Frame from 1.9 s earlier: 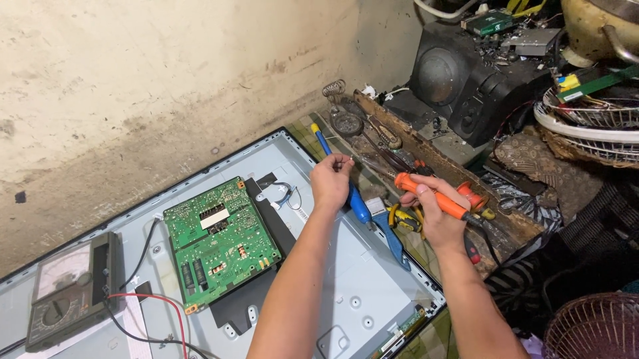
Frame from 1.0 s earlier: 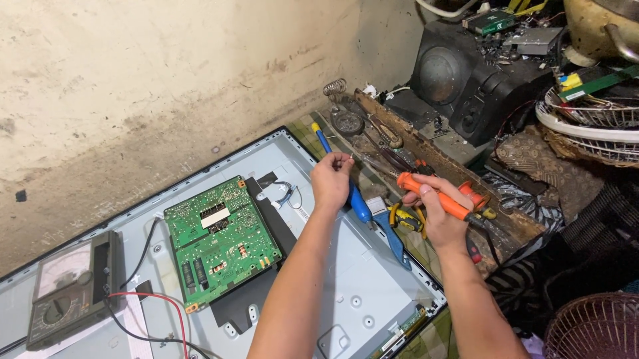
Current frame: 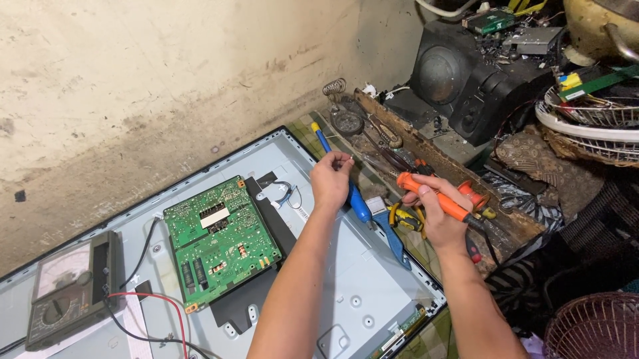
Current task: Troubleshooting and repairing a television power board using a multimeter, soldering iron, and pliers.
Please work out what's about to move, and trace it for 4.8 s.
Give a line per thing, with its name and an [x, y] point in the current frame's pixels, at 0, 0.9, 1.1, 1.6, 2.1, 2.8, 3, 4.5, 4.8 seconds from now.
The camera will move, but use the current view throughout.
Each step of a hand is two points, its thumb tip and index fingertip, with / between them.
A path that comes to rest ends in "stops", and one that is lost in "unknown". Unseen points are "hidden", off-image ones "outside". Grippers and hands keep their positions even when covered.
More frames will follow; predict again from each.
orange soldering iron: [410, 183] [411, 185] [413, 185] [413, 184] [422, 172] [413, 183] [411, 184] [409, 183] [413, 180]
right hand: [420, 185]/[412, 177] [423, 187]/[415, 178] [422, 188]/[413, 180] [419, 187]/[413, 179] [420, 180]/[423, 166] [422, 189]/[420, 176] [421, 190]/[418, 178] [412, 187]/[411, 178] [417, 184]/[417, 173]

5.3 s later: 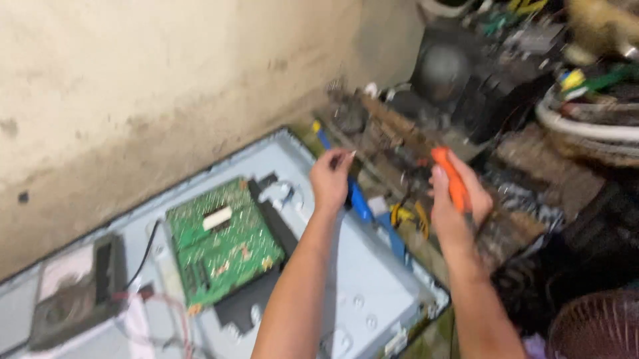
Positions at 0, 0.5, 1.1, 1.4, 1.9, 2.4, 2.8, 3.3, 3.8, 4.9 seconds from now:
orange soldering iron: [442, 160] [409, 187] [407, 191] [407, 190] [405, 188] [415, 180] [430, 145] [419, 176] [417, 180] [415, 181]
right hand: [435, 178]/[446, 162] [412, 196]/[411, 182] [409, 197]/[407, 186] [410, 196]/[409, 186] [407, 195]/[405, 185] [422, 186]/[421, 173] [435, 148]/[442, 137] [431, 173]/[426, 167] [434, 179]/[426, 173] [430, 178]/[423, 172]

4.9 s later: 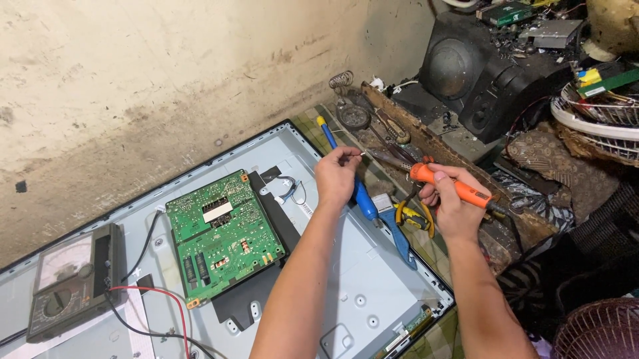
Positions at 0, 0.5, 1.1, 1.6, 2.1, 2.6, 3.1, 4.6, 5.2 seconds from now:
orange soldering iron: [424, 175] [429, 173] [421, 174] [421, 174] [420, 175] [427, 119] [371, 75] [372, 122] [372, 122]
tiny electronic component: [361, 154] [355, 149] [354, 148] [356, 149] [356, 150] [348, 147] hidden outside outside
left hand: [357, 161]/[360, 155] [353, 155]/[353, 149] [353, 154]/[354, 149] [354, 156]/[356, 150] [357, 157]/[358, 152] [348, 151]/[350, 149] [347, 152]/[348, 152] outside outside
right hand: [440, 172]/[433, 166] [443, 172]/[436, 164] [434, 175]/[428, 166] [432, 176]/[428, 166] [431, 176]/[427, 167] [427, 117]/[432, 111] [374, 77]/[375, 89] outside outside/[334, 346]

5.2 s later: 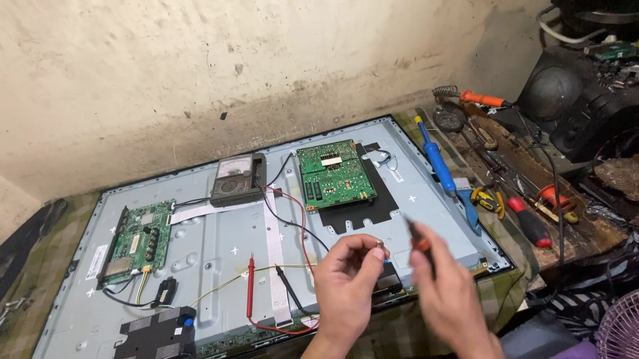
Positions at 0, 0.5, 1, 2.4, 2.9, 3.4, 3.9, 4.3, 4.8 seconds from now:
tiny electronic component: [380, 245] [387, 244] [386, 246] [358, 250] [358, 220] [388, 196] [414, 204] [422, 207] hidden
black and orange utility knife: [422, 247] [419, 265] [438, 266] [436, 207] stops
dark red-handled long-nose pliers: [490, 163] [490, 163] [490, 163] [492, 143] [492, 143] [473, 223] [432, 246] [435, 247] [475, 178]
left hand: [380, 257]/[381, 247] [388, 257]/[386, 248] [386, 256]/[387, 241] [361, 261]/[337, 226] [361, 231]/[344, 201] [387, 205]/[386, 189] [414, 212]/[410, 201] [426, 214]/[420, 204] [479, 187]/[457, 187]
right hand: [418, 259]/[417, 225] [411, 277]/[410, 243] [411, 271]/[420, 241] [487, 152]/[498, 151] [504, 122]/[492, 140] [494, 248]/[475, 237] [429, 275]/[422, 266] [430, 270]/[428, 264] [509, 181]/[491, 179]

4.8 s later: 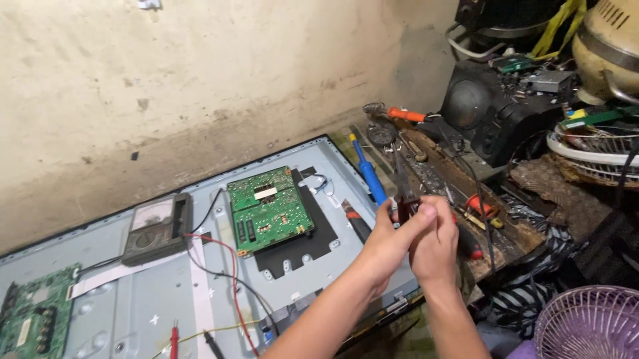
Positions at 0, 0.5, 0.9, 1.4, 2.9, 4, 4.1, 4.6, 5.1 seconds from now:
orange soldering iron: [398, 113] [398, 113] [398, 113] [440, 140] [445, 162] [455, 144] [458, 141] [447, 151] [440, 163]
dark red-handled long-nose pliers: [404, 194] [381, 156] [371, 160] [373, 155] stops
left hand: [404, 213]/[387, 209] [402, 157]/[389, 173] [385, 169]/[364, 175] [386, 160]/[369, 176] [388, 160]/[369, 174] [387, 162]/[368, 174] [387, 162]/[368, 175] [386, 160]/[369, 175] [386, 162]/[374, 179]
right hand: [429, 206]/[414, 203] [430, 159]/[425, 152] [418, 107]/[411, 117] [462, 148]/[456, 142] [469, 166]/[457, 161] [453, 159]/[463, 146] [447, 158]/[462, 142] [451, 159]/[454, 151] [452, 169]/[449, 160]

